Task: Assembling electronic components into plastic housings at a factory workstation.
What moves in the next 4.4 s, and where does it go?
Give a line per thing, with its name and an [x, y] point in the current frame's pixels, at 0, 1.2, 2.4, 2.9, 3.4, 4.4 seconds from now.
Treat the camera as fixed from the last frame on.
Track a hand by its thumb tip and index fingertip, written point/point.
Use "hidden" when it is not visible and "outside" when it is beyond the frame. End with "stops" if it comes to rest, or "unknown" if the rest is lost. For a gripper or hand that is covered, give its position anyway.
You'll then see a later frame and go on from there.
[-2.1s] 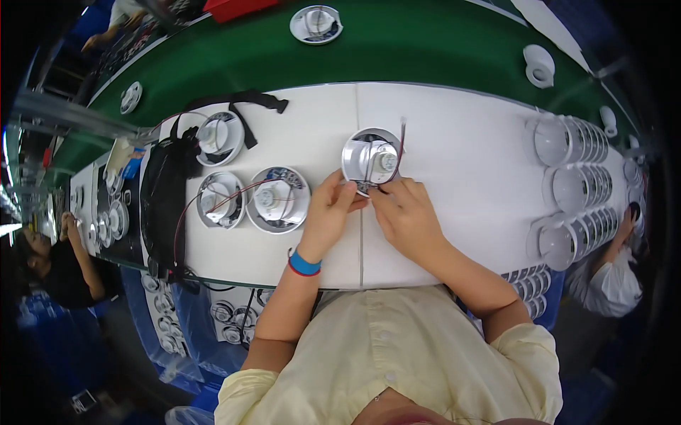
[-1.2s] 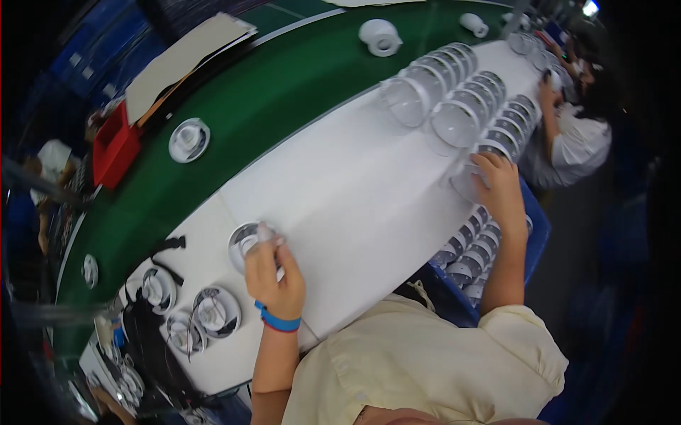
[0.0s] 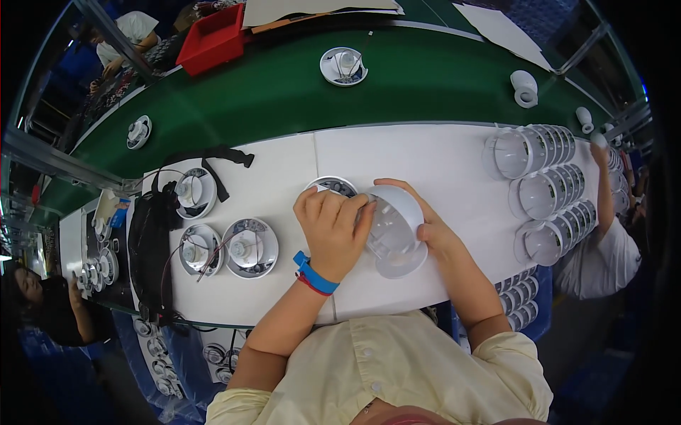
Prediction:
white housing half with speaker and wires: [332, 190] [338, 204] hidden hidden hidden hidden
white dome cover with ring stand: [394, 228] [411, 213] [357, 215] [348, 205] [325, 199] [330, 199]
left hand: [369, 205]/[365, 201] [319, 219]/[303, 188] [304, 198]/[340, 176] [303, 188]/[343, 181] [277, 190]/[311, 172] [281, 184]/[322, 174]
right hand: [419, 234]/[378, 182] [410, 240]/[408, 178] [344, 245]/[378, 185] [343, 176]/[345, 177] [313, 230]/[315, 179] [315, 212]/[320, 165]

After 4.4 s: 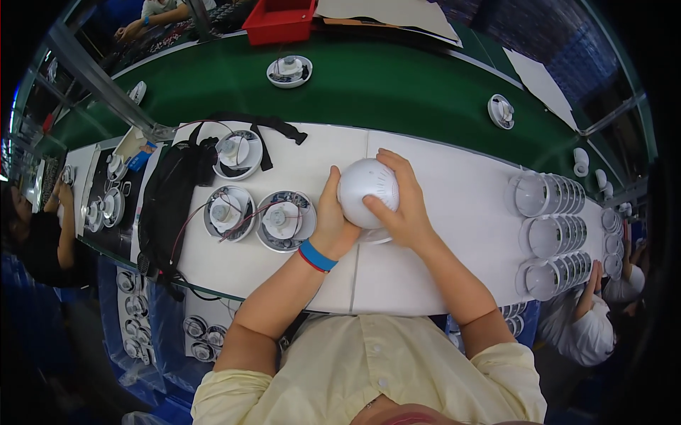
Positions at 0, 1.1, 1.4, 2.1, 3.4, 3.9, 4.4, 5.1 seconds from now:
white dome cover with ring stand: [368, 194] [445, 91] [557, 141] stops
white housing half with speaker and wires: [288, 71] [288, 71] [288, 71] [391, 202] [441, 187] [442, 172] [444, 174] [399, 209]
left hand: [334, 167]/[371, 169] [370, 187]/[357, 171] [380, 203]/[369, 177] [363, 169]/[344, 136] [407, 206]/[404, 205] [404, 207]/[404, 202] [405, 211]/[406, 207] [352, 223]/[349, 194]
right hand: [366, 199]/[380, 158] [441, 79]/[455, 83] [377, 78]/[389, 65] [373, 200]/[362, 189] [468, 228]/[424, 183] [456, 237]/[417, 188] [452, 242]/[418, 190] [436, 248]/[440, 189]

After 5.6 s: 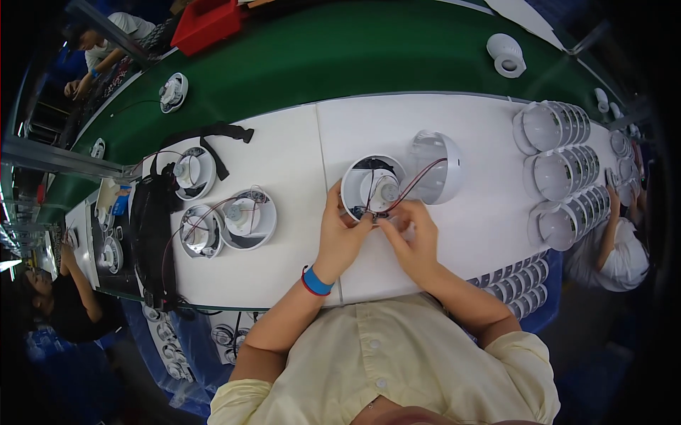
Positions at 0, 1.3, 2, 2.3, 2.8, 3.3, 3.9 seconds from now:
white housing half with speaker and wires: [373, 188] [359, 182] [355, 181] [348, 178] [332, 146] [338, 157] hidden
white dome cover with ring stand: [435, 167] [435, 167] [435, 167] [435, 167] [385, 140] [360, 152] [328, 183]
left hand: [370, 215]/[350, 177] [362, 212]/[346, 179] [359, 207]/[342, 177] [344, 203]/[330, 170] [337, 171]/[321, 141] [355, 182]/[341, 140] [295, 157]/[337, 150]
right hand: [381, 226]/[394, 207] [377, 218]/[375, 212] [373, 215]/[376, 202] [393, 253]/[391, 220] [374, 160]/[397, 104] [356, 181]/[390, 117] [347, 159]/[341, 141]

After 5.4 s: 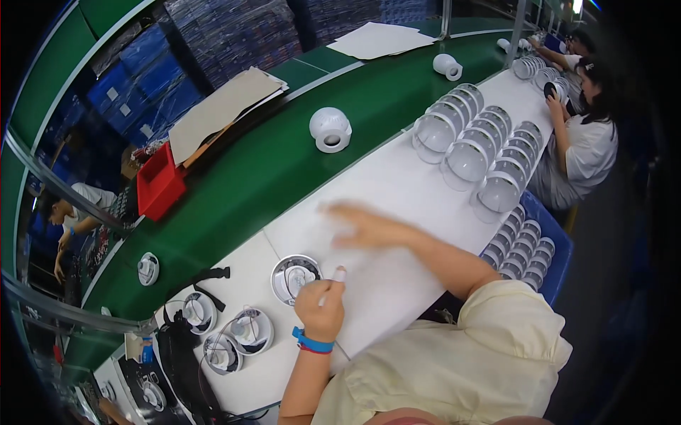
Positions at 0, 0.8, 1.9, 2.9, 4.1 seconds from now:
white housing half with speaker and wires: [296, 278] [275, 290] [277, 274] [300, 280] [321, 275]
white dome cover with ring stand: hidden [383, 219] [309, 284] [321, 258] [323, 250]
left hand: [331, 287]/[341, 271] [314, 266]/[309, 270] [303, 272]/[295, 272] [296, 300]/[271, 280] [321, 293]/[298, 260]
right hand: [337, 243]/[322, 209] [418, 217]/[394, 177] [342, 268]/[307, 250] [340, 271]/[326, 225] [342, 254]/[330, 217]

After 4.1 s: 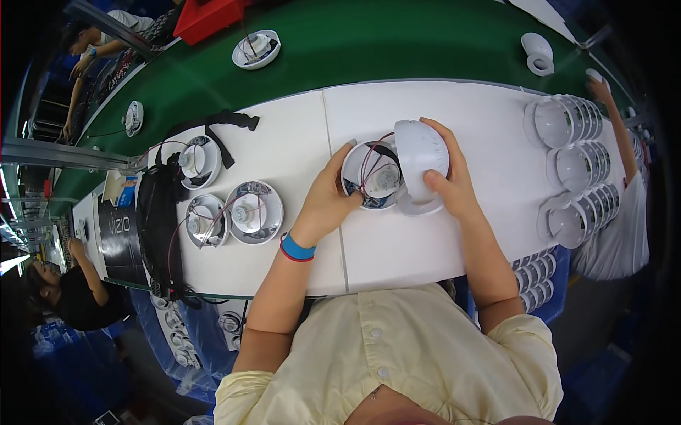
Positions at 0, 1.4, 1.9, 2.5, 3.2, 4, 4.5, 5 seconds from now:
white housing half with speaker and wires: [372, 175] [353, 156] hidden hidden hidden hidden hidden hidden
white dome cover with ring stand: [421, 163] [392, 157] [357, 191] [450, 34] [531, 37] stops
white housing half with speaker and wires: [256, 49] [256, 49] [256, 49] [256, 49] [334, 102] [361, 174] [348, 167] [326, 164]
white dome cover with ring stand: hidden hidden hidden [555, 126] [555, 126] [513, 140] [442, 142] [411, 198]
left hand: [361, 196]/[354, 144] [378, 189]/[353, 142] [321, 153]/[361, 134] [340, 152]/[353, 148] [323, 156]/[314, 129] [380, 175]/[375, 171] [384, 166]/[376, 165] [388, 170]/[383, 168]
right hand: [425, 175]/[423, 121] [381, 193]/[428, 131] [371, 202]/[397, 139] [451, 14]/[465, 27] [358, 100]/[350, 100] [513, 153]/[526, 117] [475, 117]/[447, 112] [440, 198]/[396, 147]

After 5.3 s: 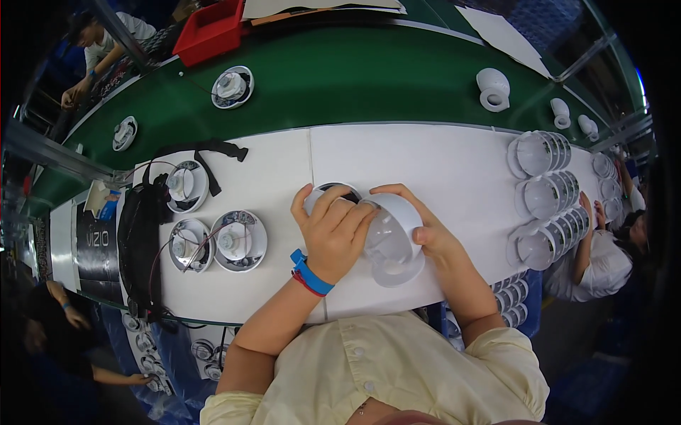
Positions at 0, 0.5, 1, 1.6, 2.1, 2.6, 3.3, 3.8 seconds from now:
white dome cover with ring stand: [393, 236] [411, 210] [367, 212] [340, 222] [399, 84] [437, 85] stops
white housing half with speaker and wires: [238, 240] [238, 240] [238, 240] [238, 240] [238, 240] [242, 233] [339, 222] [338, 227]
left hand: [368, 214]/[367, 214] [321, 224]/[304, 186] [348, 229]/[330, 188] [299, 196]/[335, 183] [296, 251]/[301, 225] [250, 255]/[225, 237] [325, 238]/[319, 214] [324, 236]/[323, 214]
right hand: [416, 238]/[374, 191] [400, 230]/[412, 174] [353, 243]/[400, 185] [349, 238]/[364, 184] [408, 62]/[411, 70] [251, 186]/[247, 180] [369, 238]/[373, 212] [348, 228]/[344, 224]

